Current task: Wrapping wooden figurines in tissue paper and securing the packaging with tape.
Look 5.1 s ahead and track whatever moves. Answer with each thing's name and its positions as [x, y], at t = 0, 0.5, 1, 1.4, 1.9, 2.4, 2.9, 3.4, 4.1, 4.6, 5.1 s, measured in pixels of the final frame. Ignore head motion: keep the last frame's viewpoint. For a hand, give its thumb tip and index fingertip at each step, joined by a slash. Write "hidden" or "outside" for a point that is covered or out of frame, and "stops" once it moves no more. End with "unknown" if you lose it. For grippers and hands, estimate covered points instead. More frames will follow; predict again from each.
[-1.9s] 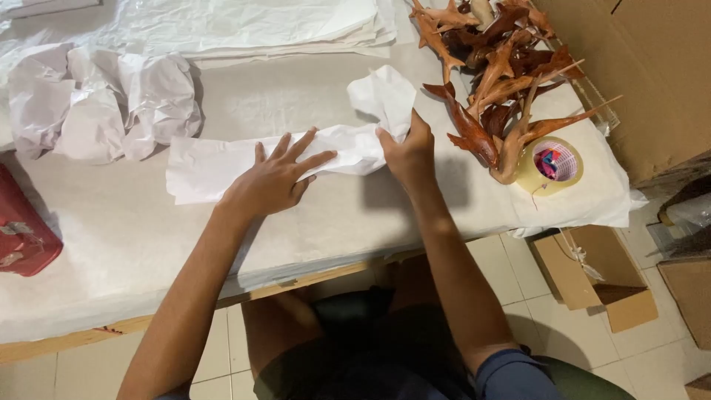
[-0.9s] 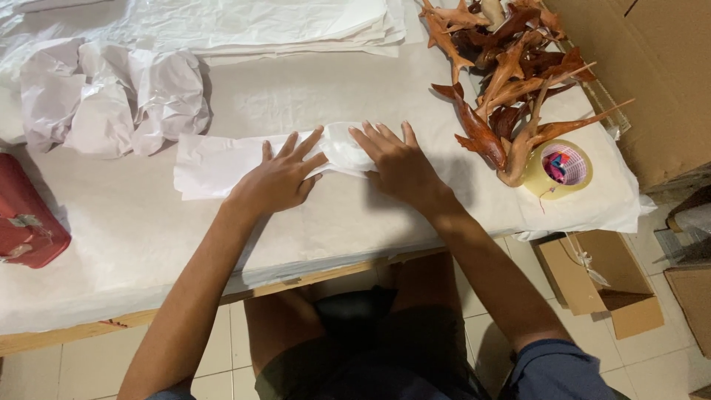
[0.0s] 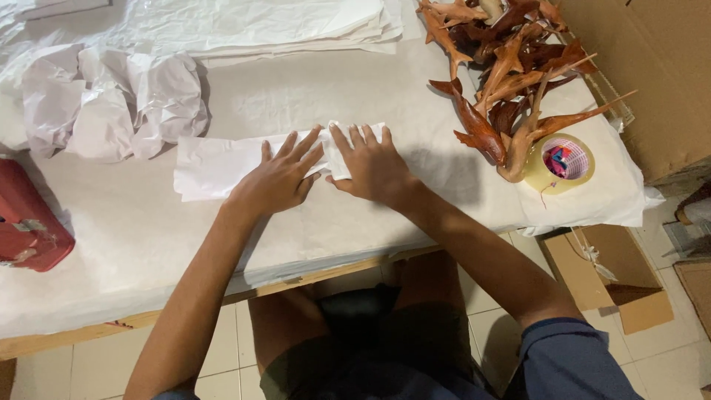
white tissue-wrapped flat parcel: [284, 159] [285, 159] [284, 159] [286, 159] [284, 159] [282, 162] [276, 160] [313, 142] [323, 149] [329, 155] [337, 154]
left hand: [314, 177]/[332, 144] [315, 177]/[337, 145] [316, 176]/[338, 150] [314, 176]/[337, 152] [317, 184]/[329, 146] [258, 198]/[246, 177] [238, 159]/[206, 185] [282, 170]/[280, 130] [314, 185]/[337, 149] [317, 199]/[332, 150] [332, 181]/[333, 145]
right hand: [332, 181]/[332, 128] [327, 176]/[338, 128] [338, 182]/[334, 147] [335, 168]/[327, 138] [332, 171]/[325, 140] [335, 178]/[305, 154] [332, 177]/[298, 156] [330, 176]/[317, 162] [351, 169]/[335, 120] [335, 177]/[324, 142] [359, 134]/[342, 118]

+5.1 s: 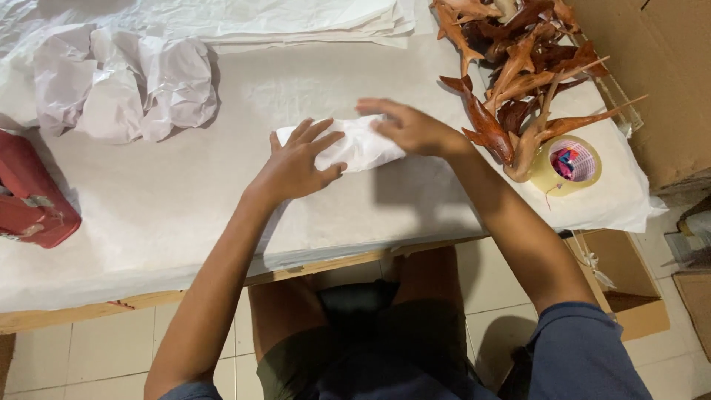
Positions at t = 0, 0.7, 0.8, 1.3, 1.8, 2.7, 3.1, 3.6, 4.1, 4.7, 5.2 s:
white tissue-wrapped flat parcel: [347, 144] [320, 145] [320, 148] [309, 151] [316, 152] [312, 152] [316, 152] [312, 152] stops
left hand: [340, 171]/[343, 135] [314, 171]/[306, 151] [316, 169]/[310, 142] [307, 174]/[307, 150] stops
right hand: [371, 125]/[354, 108] [155, 177]/[135, 176] [63, 191]/[53, 188] outside outside outside/[2, 208] outside outside/[8, 212] outside/[17, 230] outside/[23, 234] [4, 220]/[26, 236]

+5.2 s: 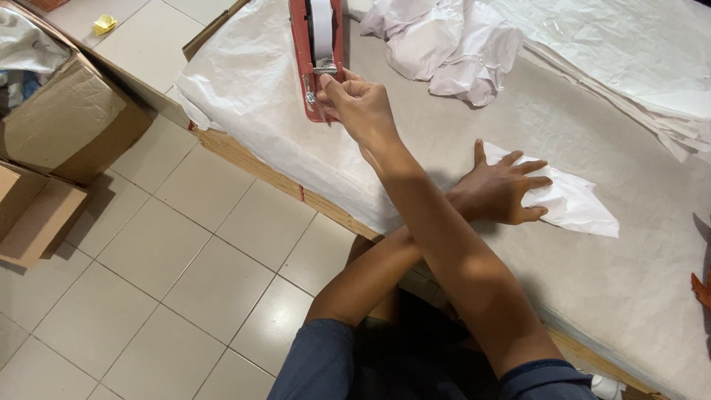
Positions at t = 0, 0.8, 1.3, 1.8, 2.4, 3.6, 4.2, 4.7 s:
white tissue-wrapped flat parcel: [554, 192] [550, 193] [553, 194] [553, 191] [543, 193] [574, 208] [571, 207] [563, 203]
strip of clear tape: [325, 72] [317, 74] [318, 73] [318, 86] [581, 188] [586, 203] [577, 209] [569, 214]
left hand: [545, 212]/[547, 187] [538, 214]/[542, 190] [542, 212]/[546, 189] [542, 212]/[542, 189] [520, 215]/[550, 174] [560, 223]/[585, 181] [563, 225]/[587, 190] [544, 221]/[562, 206]
right hand: [321, 78]/[317, 98] [312, 79]/[311, 99] [312, 76]/[312, 98] [313, 90]/[322, 119] [584, 188]/[576, 203] [608, 201]/[581, 204] [585, 205]/[577, 203] [579, 212]/[576, 206]

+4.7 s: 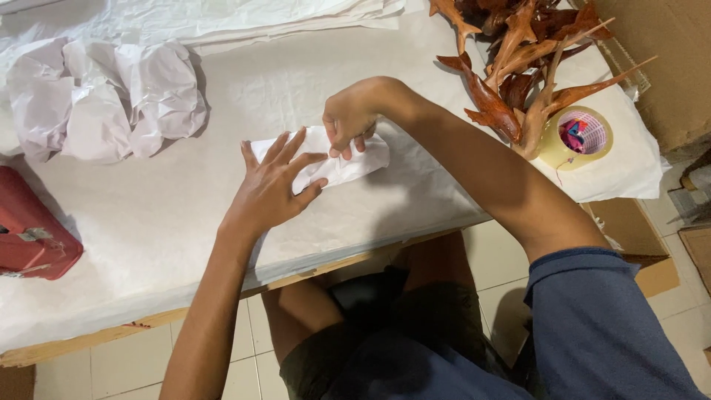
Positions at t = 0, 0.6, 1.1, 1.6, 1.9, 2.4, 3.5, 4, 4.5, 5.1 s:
white tissue-wrapped flat parcel: [322, 158] [322, 155] [328, 155] [333, 157] [331, 158] [332, 156] [326, 161] [321, 167] [275, 153] [259, 161]
left hand: [322, 182]/[328, 158] [322, 183]/[325, 159] [323, 187]/[326, 165] [322, 194]/[327, 169] [323, 193]/[326, 169] [324, 196]/[327, 161] [302, 197]/[301, 159] [290, 178]/[250, 144] [265, 144]/[212, 126] [257, 170]/[220, 140]
right hand: [335, 155]/[338, 148] [340, 162]/[332, 150] [362, 185]/[349, 162] [371, 174]/[356, 162] [373, 172]/[344, 162] [372, 171]/[344, 157] [386, 192]/[369, 154] [355, 165]/[356, 132] [299, 152]/[292, 138] [258, 159]/[259, 144]

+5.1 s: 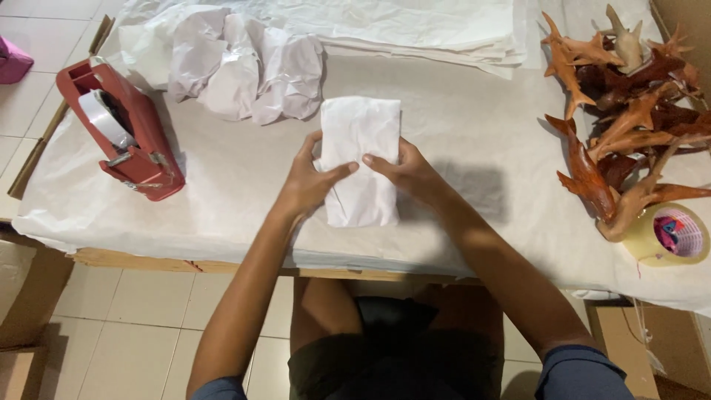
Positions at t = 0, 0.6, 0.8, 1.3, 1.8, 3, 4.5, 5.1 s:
white tissue-wrapped flat parcel: [361, 159] [167, 38] [151, 48] [168, 43] [156, 39] [157, 34] [174, 40] [174, 40]
red tape dispenser: [120, 130] [120, 130] [120, 130] [120, 130] [120, 130] [86, 123] [185, 163] [185, 163]
white tissue paper sheet: [405, 22] [405, 22] [405, 22] [405, 22] [405, 22] [405, 22] outside outside
left hand: [358, 166]/[332, 131] [150, 22]/[117, 5] [136, 24]/[94, 10] [152, 37]/[117, 13] [129, 6]/outside [149, 156]/[116, 165] [452, 38]/[449, 29] outside
right hand: [364, 158]/[364, 145] [219, 49]/[219, 27] [274, 53]/[272, 27] [255, 80]/[273, 48] [248, 81]/[253, 40] [108, 79]/[105, 57] [502, 229]/[491, 214] [499, 229]/[493, 217]

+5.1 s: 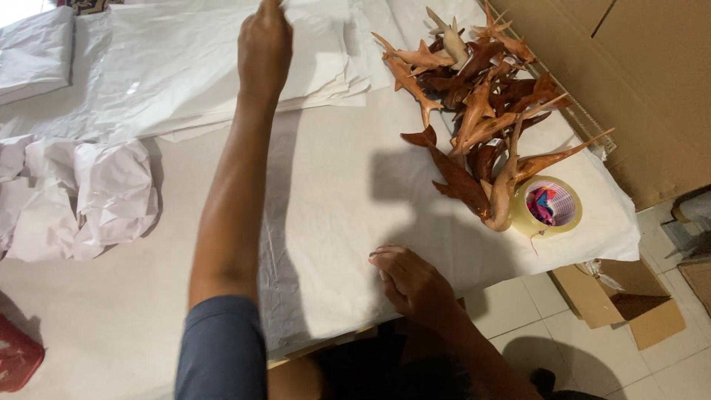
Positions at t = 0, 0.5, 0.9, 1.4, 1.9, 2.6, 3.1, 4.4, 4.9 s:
white tissue paper sheet: [228, 61] [283, 181] [271, 222] [283, 236] [296, 239] [293, 234] [296, 226] [300, 242] [292, 248]
crumpled tissue-wrapped bundle: [116, 194] [116, 194] [116, 194] [116, 194] [116, 194] [116, 194] [116, 194] [111, 169] [105, 153]
left hand: [269, 26]/[281, 1] [379, 274]/[391, 247] [328, 304]/[321, 271] [254, 343]/[231, 303] [276, 313]/[257, 271] [245, 288]/[214, 250] [195, 219]/[162, 206] [128, 190]/[114, 174] [126, 167]/[106, 149]
right hand: [383, 271]/[373, 262] [450, 216]/[441, 213] [419, 235]/[418, 213] [390, 258]/[389, 221] [337, 276]/[320, 244] [365, 211]/[368, 176] [371, 161]/[374, 140] [347, 194]/[349, 162] [335, 202]/[335, 171]

